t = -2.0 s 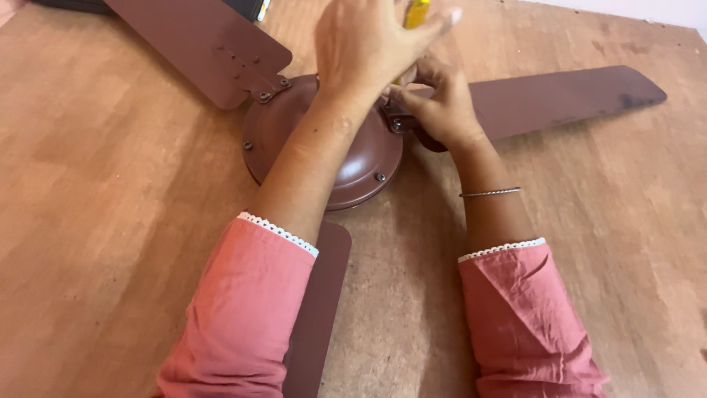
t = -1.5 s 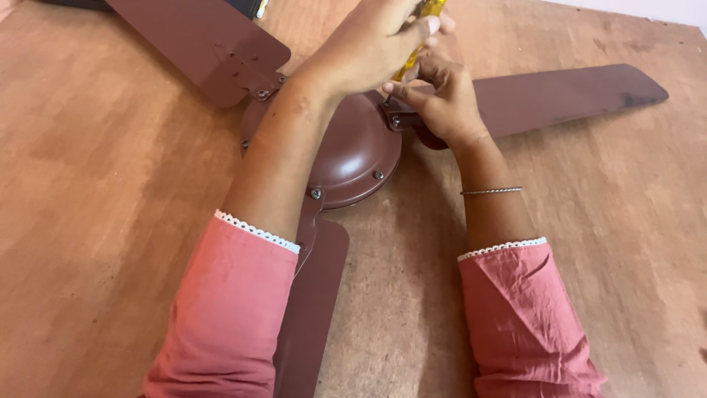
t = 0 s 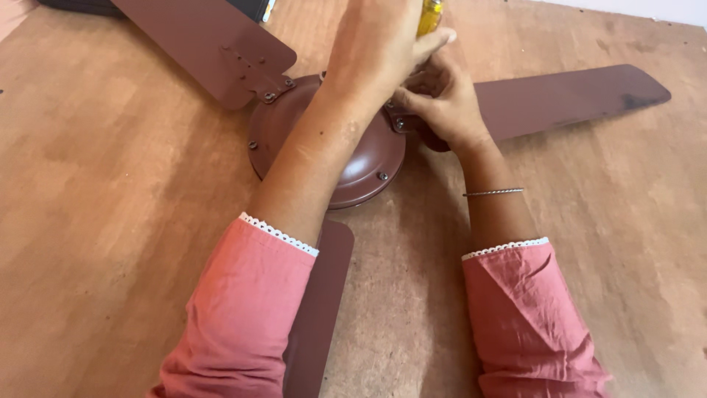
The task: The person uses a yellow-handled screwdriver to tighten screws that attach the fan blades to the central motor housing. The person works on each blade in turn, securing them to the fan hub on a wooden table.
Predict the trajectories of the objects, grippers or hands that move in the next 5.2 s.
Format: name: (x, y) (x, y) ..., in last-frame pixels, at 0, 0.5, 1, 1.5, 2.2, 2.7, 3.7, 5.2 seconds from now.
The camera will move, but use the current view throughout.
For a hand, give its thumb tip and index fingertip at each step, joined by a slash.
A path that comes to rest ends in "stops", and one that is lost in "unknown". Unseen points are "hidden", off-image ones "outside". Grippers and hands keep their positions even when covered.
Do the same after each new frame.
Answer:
yellow-handled screwdriver: (425, 28) (418, 41) (420, 29) (414, 23) (410, 35) (401, 50) (411, 23) (394, 50)
left hand: (449, 32)/(419, 7) (461, 41)/outside (447, 16)/(437, 13) (437, 9)/(405, 3) (446, 26)/(414, 4) (422, 9)/(409, 8) (420, 13)/(429, 8) (403, 8)/(406, 6)
right hand: (396, 92)/(403, 61) (399, 78)/(404, 72) (402, 78)/(405, 70) (391, 83)/(402, 44) (404, 56)/(415, 28) (405, 56)/(405, 24) (404, 50)/(405, 22) (397, 64)/(386, 49)

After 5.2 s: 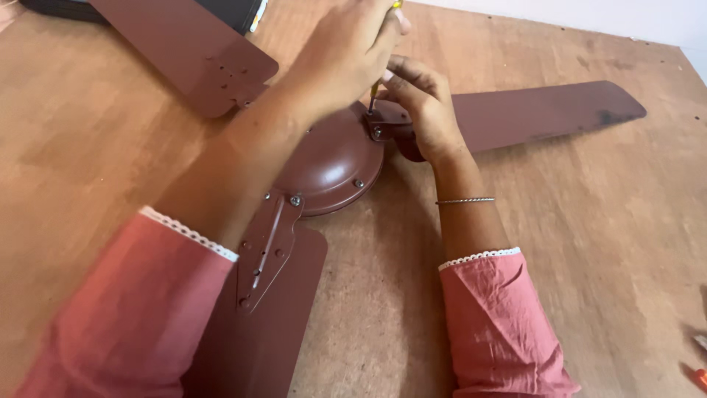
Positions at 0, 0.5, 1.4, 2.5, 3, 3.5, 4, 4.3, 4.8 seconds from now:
left hand: (392, 20)/(395, 18) (421, 34)/(389, 35) unknown
right hand: (385, 75)/(375, 60) (376, 87)/(389, 78) (369, 86)/(383, 73) (381, 81)/(369, 72) (379, 95)/(367, 71) (369, 88)/(372, 72) (376, 82)/(373, 78) (379, 82)/(366, 72) (373, 87)/(388, 79)

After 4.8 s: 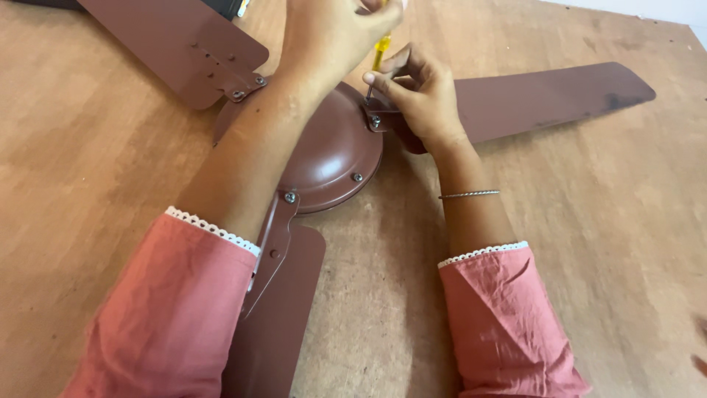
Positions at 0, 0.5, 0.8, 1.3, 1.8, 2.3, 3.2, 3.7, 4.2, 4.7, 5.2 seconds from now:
yellow-handled screwdriver: (382, 42) (389, 33) (399, 48) (392, 25) (381, 48) (386, 49) (381, 45) (381, 44) (380, 48) (376, 46) (389, 40)
left hand: (393, 6)/(373, 15) (401, 15)/(388, 27) (416, 15)/(390, 13) (413, 27)/(392, 46) (400, 4)/(399, 12) (415, 14)/(379, 19) outside/(373, 6) outside/(379, 23) unknown
right hand: (370, 77)/(384, 69) (372, 82)/(379, 73) (366, 82)/(387, 71) (373, 70)/(382, 61) (381, 70)/(370, 56) (372, 72)/(393, 61) (377, 76)/(378, 58) (384, 72)/(366, 60) (377, 73)/(373, 61) (370, 77)/(379, 70) (369, 84)/(375, 74)

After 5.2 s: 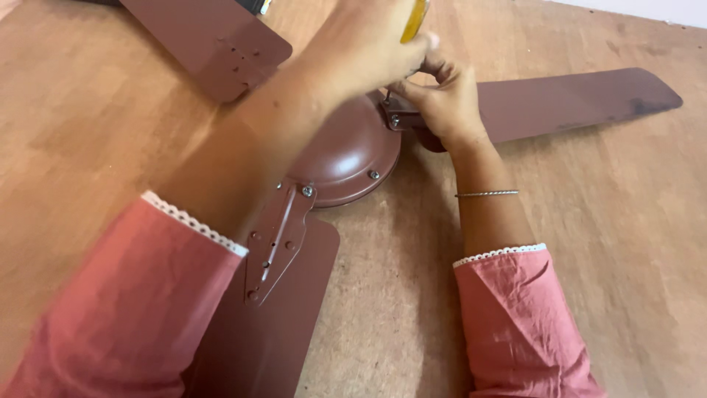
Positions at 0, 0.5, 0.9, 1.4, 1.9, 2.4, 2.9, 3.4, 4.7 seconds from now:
yellow-handled screwdriver: (410, 33) (414, 17) (416, 30) (418, 12) (417, 31) (412, 38) (423, 43) (417, 41) (414, 43)
right hand: (388, 78)/(394, 69) (398, 71)/(397, 46) (401, 71)/(405, 63) (401, 74)/(413, 69) (402, 78)/(399, 67) (399, 72)/(399, 61) (401, 77)/(411, 79) (402, 85)/(404, 64) (403, 88)/(413, 83)

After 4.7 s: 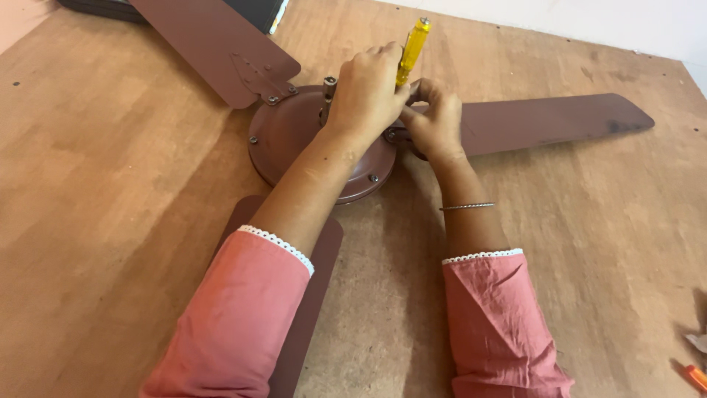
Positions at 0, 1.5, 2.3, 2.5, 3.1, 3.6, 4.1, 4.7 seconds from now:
yellow-handled screwdriver: (407, 64) (395, 83) (400, 86) (403, 84) (416, 85) (420, 79) (416, 68) (422, 76)
left hand: (410, 84)/(395, 60) (410, 92)/(388, 90) (412, 98)/(385, 94) (413, 98)/(385, 93) (419, 100)/(430, 71) (428, 87)/(410, 71) (426, 74)/(397, 51) (429, 84)/(413, 50)
right hand: (396, 105)/(406, 100) (396, 149)/(402, 129) (396, 121)/(414, 113) (396, 120)/(413, 118) (391, 124)/(404, 127) (393, 124)/(405, 126) (399, 124)/(403, 106) (400, 123)/(405, 110)

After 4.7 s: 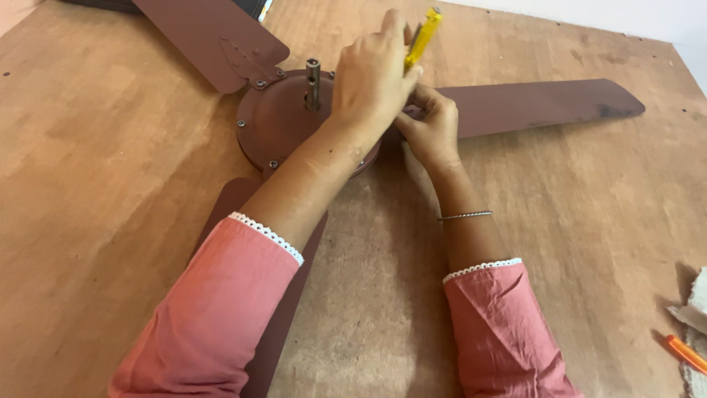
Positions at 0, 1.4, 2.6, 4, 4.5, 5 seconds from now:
yellow-handled screwdriver: (412, 57) (405, 17) hidden (327, 91) (349, 82) (355, 98)
left hand: (418, 66)/(402, 30) (413, 41)/outside (384, 46)/(378, 29) (343, 81)/(318, 63) (366, 85)/(343, 64) (376, 94)/(348, 66)
right hand: (390, 107)/(395, 94) (389, 108)/(402, 94) (389, 103)/(398, 84) (388, 122)/(393, 104) (380, 126)/(383, 113) (365, 171)/(372, 143)

